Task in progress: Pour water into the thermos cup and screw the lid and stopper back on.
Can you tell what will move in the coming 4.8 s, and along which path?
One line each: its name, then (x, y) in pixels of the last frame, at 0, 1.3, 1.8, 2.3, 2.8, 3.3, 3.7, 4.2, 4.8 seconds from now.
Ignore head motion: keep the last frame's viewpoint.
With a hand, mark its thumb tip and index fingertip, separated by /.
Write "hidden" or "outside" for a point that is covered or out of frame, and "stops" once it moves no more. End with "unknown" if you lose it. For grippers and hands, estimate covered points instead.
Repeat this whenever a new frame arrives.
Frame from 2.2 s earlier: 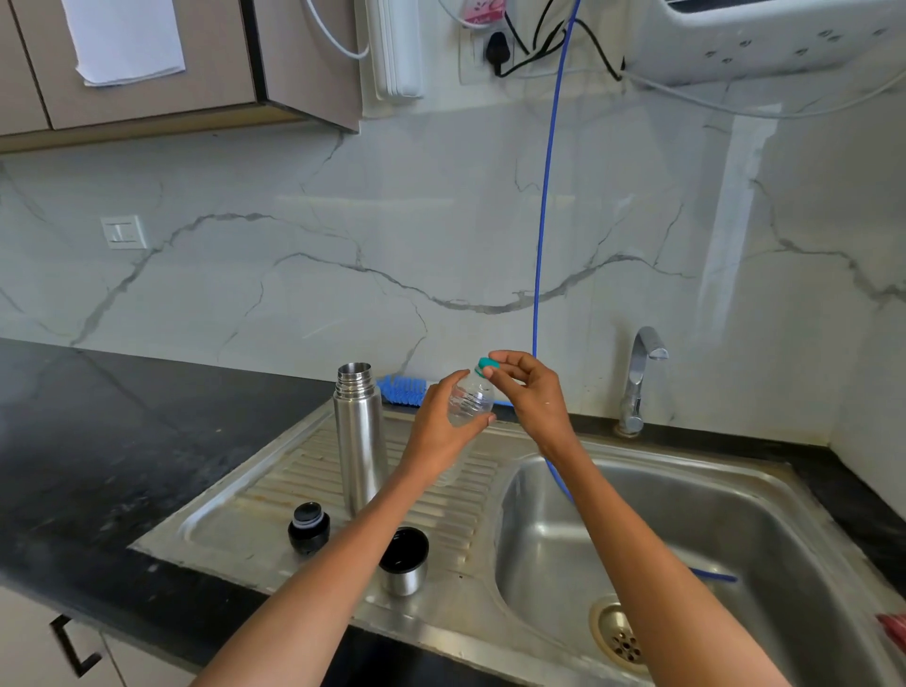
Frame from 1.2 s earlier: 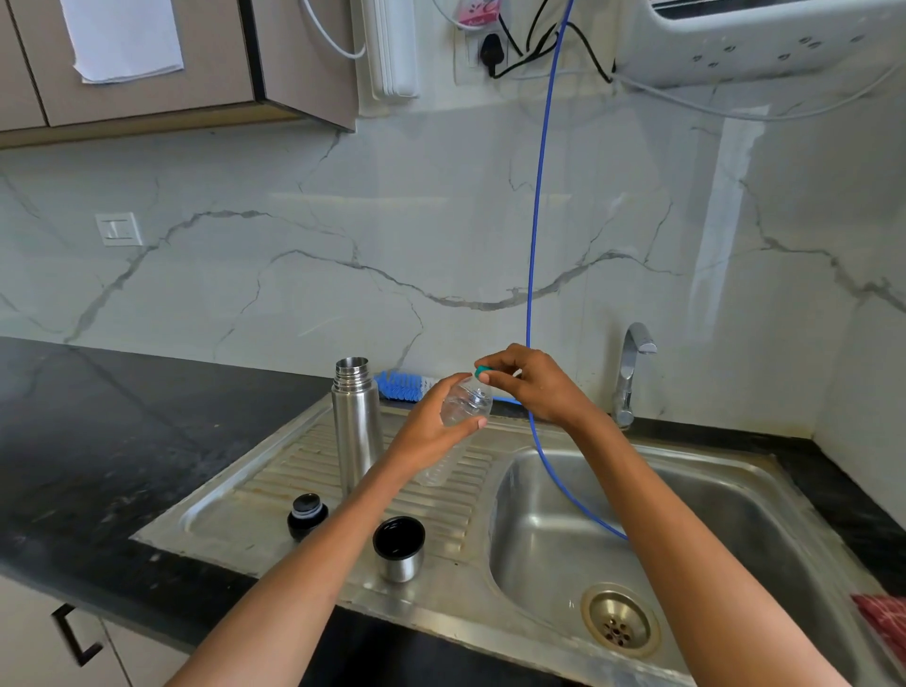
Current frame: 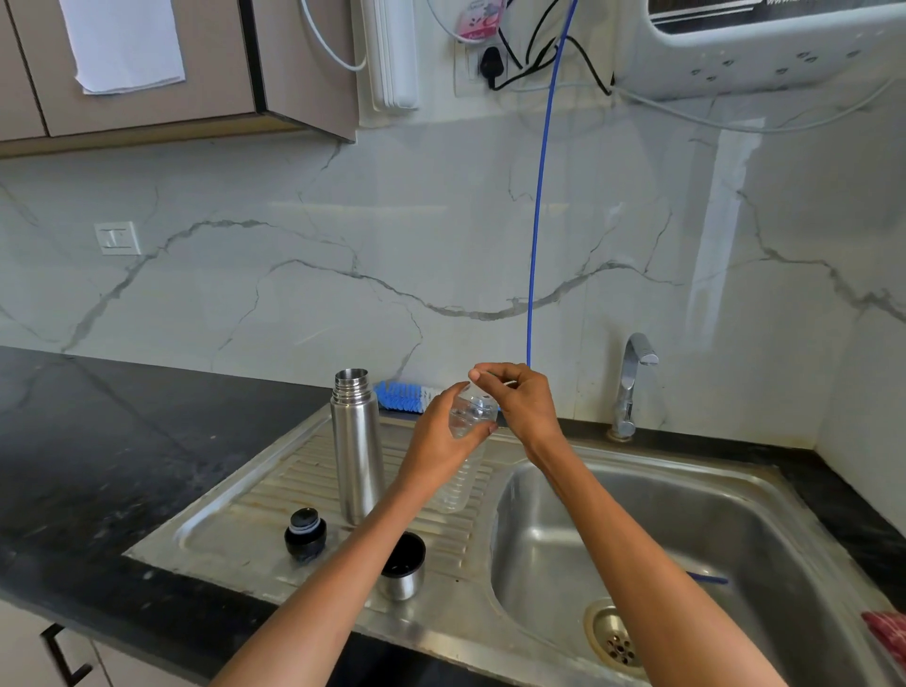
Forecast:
clear plastic bottle: (466, 439) (475, 378) (472, 381) (467, 383) (454, 391) (444, 400) (446, 402) (436, 404) (436, 404)
teal bottle cap: hidden (475, 336) (473, 340) (466, 343) (458, 345) (444, 355) stops
left hand: (493, 423)/(468, 383) (442, 424)/(436, 410) (438, 420)/(434, 405) (439, 422)/(435, 408) (434, 424)/(430, 409) (418, 437)/(422, 417) (417, 438)/(423, 418) (349, 455)/(354, 449) (329, 535)/(302, 515)
right hand: (479, 368)/(480, 362) (464, 393)/(487, 376) (460, 394)/(483, 382) (455, 399)/(485, 381) (441, 402)/(464, 388) (435, 414)/(459, 402) (437, 421)/(468, 399) (418, 471)/(433, 488) (394, 499)/(404, 517)

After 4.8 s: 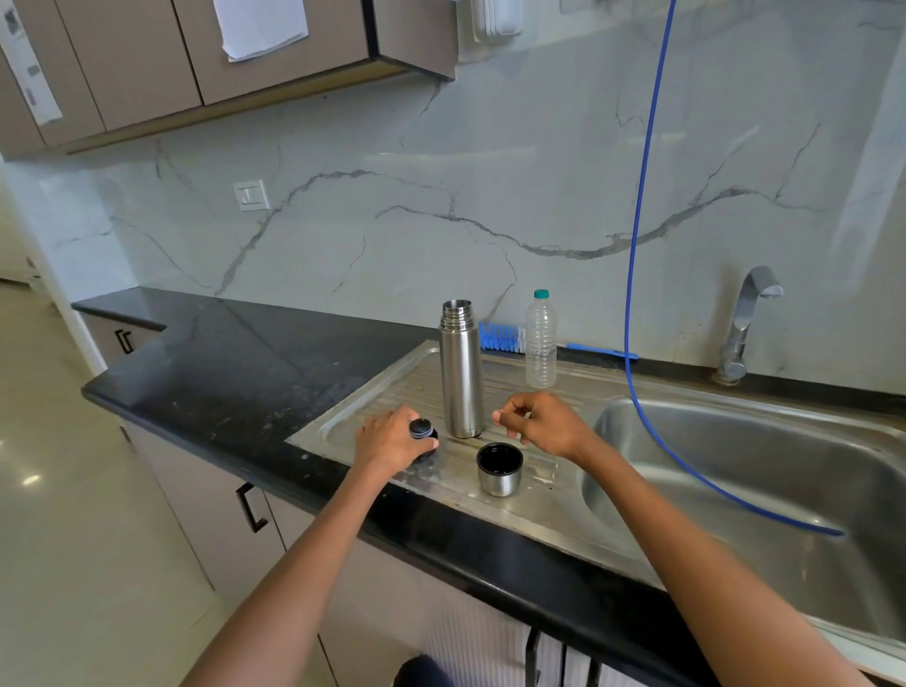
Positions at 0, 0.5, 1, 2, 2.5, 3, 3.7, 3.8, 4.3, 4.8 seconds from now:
black thermos stopper: (422, 436) (466, 387) (526, 339) (456, 285) (456, 301) stops
left hand: (438, 441)/(415, 424) (472, 377)/(455, 372) (460, 347)/(433, 333) (479, 358)/(453, 339) (479, 359)/(451, 338) (479, 365)/(453, 346) stops
right hand: (495, 413)/(504, 429) (481, 416)/(488, 375) (524, 333)/(533, 332) (459, 287)/(445, 268) (453, 308)/(455, 295) (442, 317)/(454, 290) (454, 317)/(456, 289) (441, 319)/(451, 286) (443, 320)/(453, 286) (442, 313)/(454, 300)

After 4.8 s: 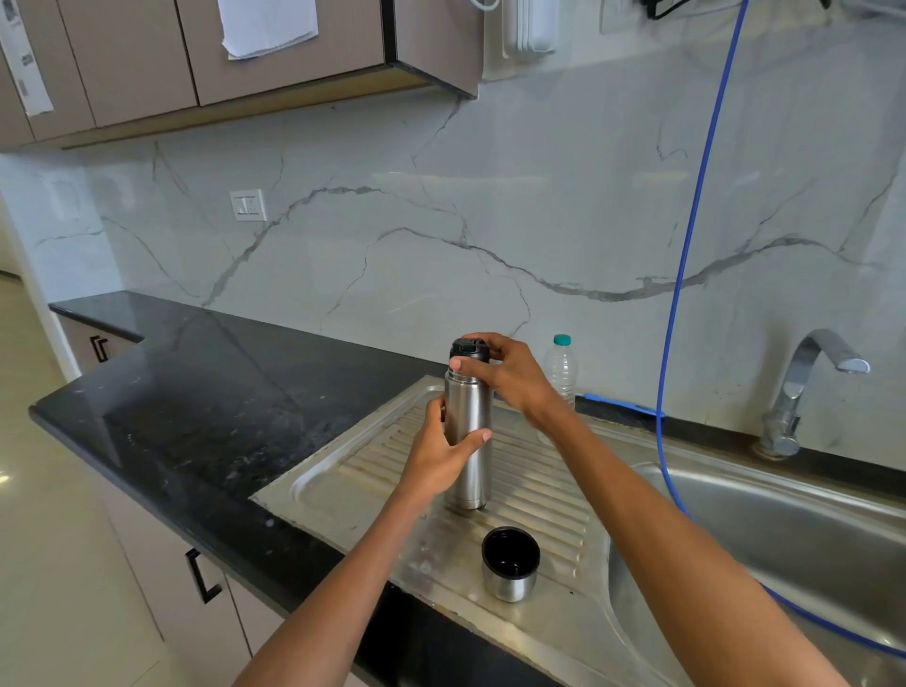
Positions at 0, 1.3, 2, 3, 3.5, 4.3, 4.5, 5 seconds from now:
steel thermos cup lid: (511, 562) (511, 562) (511, 562) (539, 337) (478, 344) (475, 359) stops
left hand: (490, 432)/(460, 403) (493, 438)/(470, 400) (451, 439)/(442, 420) (476, 429)/(446, 395) (501, 435)/(468, 403) (500, 442)/(467, 408) stops
right hand: (451, 361)/(464, 344) (457, 363)/(463, 355) (502, 526)/(506, 486) (539, 326)/(535, 335) (471, 357)/(492, 326) (479, 366)/(479, 326) (452, 376)/(468, 334) (451, 352)/(458, 321)

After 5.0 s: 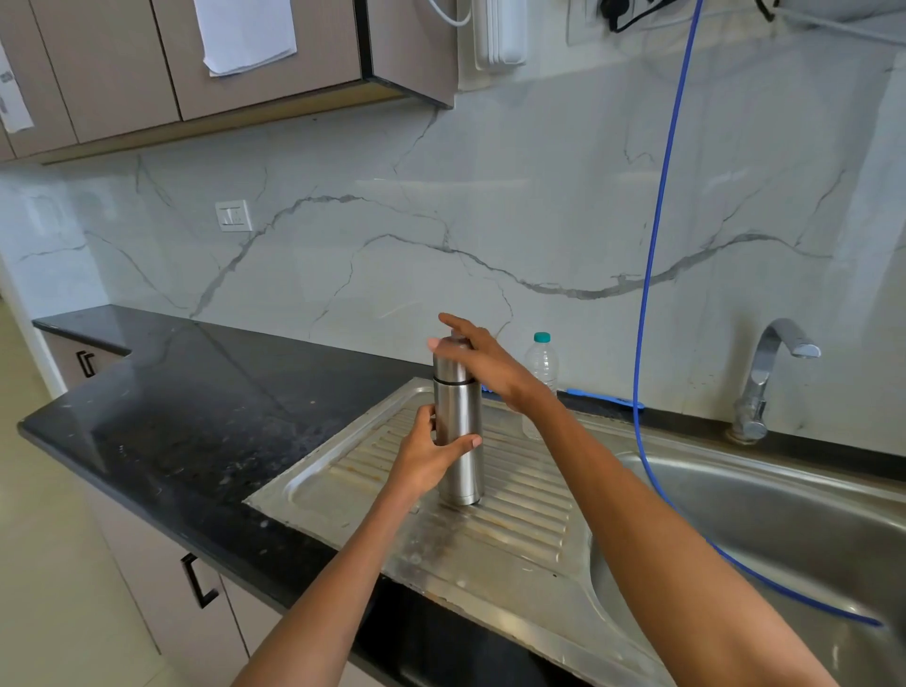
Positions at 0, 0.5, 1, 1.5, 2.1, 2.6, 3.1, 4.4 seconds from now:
steel thermos flask: (459, 436) (460, 435) (461, 435) (461, 434) (462, 435) (463, 433) (464, 433) (442, 338)
steel thermos cup lid: (453, 361) (457, 360) (457, 360) (459, 359) (456, 359) (460, 358) (461, 359) (437, 292)
left hand: (482, 436)/(448, 411) (483, 436)/(450, 409) (483, 437)/(451, 409) (483, 437)/(451, 407) (488, 436)/(456, 414) (488, 439)/(457, 418) (495, 454)/(452, 424) (456, 352)/(431, 339)
right hand: (434, 352)/(440, 323) (439, 365)/(453, 324) (453, 368)/(463, 328) (443, 372)/(459, 328) (430, 364)/(460, 341) (431, 362)/(453, 349) (506, 405)/(510, 415) (453, 400)/(464, 387)

